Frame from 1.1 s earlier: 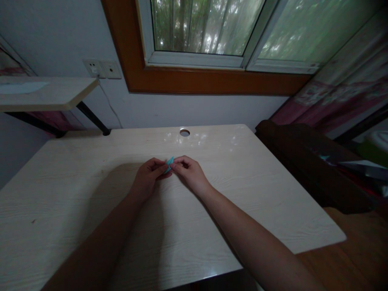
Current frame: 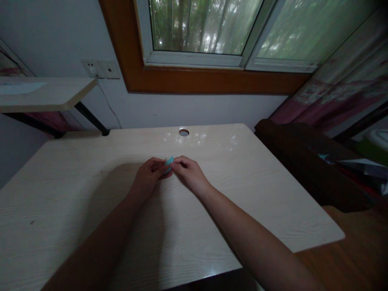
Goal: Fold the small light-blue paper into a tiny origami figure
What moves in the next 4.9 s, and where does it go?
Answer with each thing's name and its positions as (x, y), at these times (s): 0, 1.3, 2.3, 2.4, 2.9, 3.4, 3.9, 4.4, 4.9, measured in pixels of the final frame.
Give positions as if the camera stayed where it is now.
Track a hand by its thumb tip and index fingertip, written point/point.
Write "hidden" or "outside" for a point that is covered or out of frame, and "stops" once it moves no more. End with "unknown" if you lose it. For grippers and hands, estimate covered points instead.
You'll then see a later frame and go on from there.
left hand: (169, 166)/(166, 165) (173, 171)/(167, 165) (173, 171)/(167, 162) (172, 171)/(166, 162) (172, 171)/(167, 160) (172, 172)/(166, 160) (171, 169)/(165, 158) (172, 167)/(171, 171) (169, 166)/(169, 172)
right hand: (171, 164)/(170, 165) (175, 162)/(174, 166) (172, 164)/(172, 168) (171, 164)/(172, 169) (174, 162)/(173, 169) (172, 165)/(172, 168) (175, 162)/(176, 168) (177, 160)/(178, 166) unknown

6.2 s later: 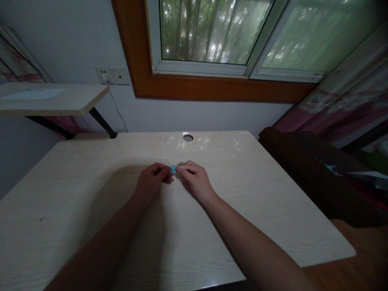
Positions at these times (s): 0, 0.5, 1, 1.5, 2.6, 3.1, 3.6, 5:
left hand: (171, 168)/(170, 171) (170, 167)/(170, 171) (165, 163)/(167, 169) (172, 169)/(170, 169) (170, 169)/(168, 173) (172, 171)/(169, 175) (173, 173)/(172, 176) (170, 167)/(166, 164)

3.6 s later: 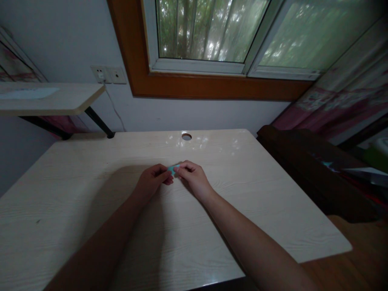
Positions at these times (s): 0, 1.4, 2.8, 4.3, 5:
left hand: (172, 172)/(170, 175) (168, 167)/(165, 163) (169, 169)/(159, 156) (168, 169)/(165, 166) (167, 169)/(165, 166)
right hand: (175, 169)/(177, 171) (180, 165)/(179, 166) (177, 168)/(175, 162) (173, 173)/(172, 171) (173, 172)/(172, 171)

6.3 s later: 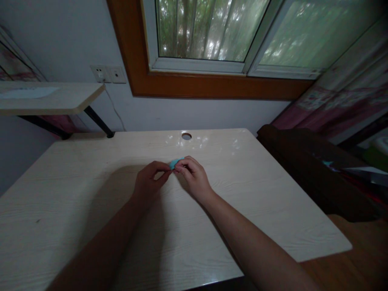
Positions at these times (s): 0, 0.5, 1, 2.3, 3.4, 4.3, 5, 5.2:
right hand: (178, 167)/(176, 170) (176, 169)/(173, 172) (178, 168)/(174, 171) (177, 168)/(175, 169) (176, 169)/(175, 169) (177, 168)/(176, 164) (176, 169)/(181, 159) (175, 170)/(177, 164)

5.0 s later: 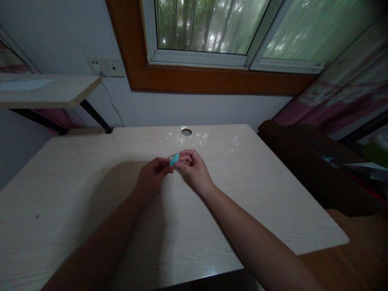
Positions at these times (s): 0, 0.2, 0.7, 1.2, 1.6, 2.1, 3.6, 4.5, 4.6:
left hand: (173, 168)/(171, 165) (172, 169)/(171, 168) (172, 168)/(171, 169) (172, 168)/(173, 169) (175, 170)/(172, 169) (174, 171)/(172, 169) (175, 170)/(172, 172) stops
right hand: (176, 164)/(181, 155) (175, 166)/(177, 160) (174, 168)/(175, 164) (174, 168)/(175, 165) (175, 167)/(176, 165) (175, 167)/(176, 164) (175, 165)/(175, 166) (174, 165)/(177, 169) (174, 165)/(177, 169)

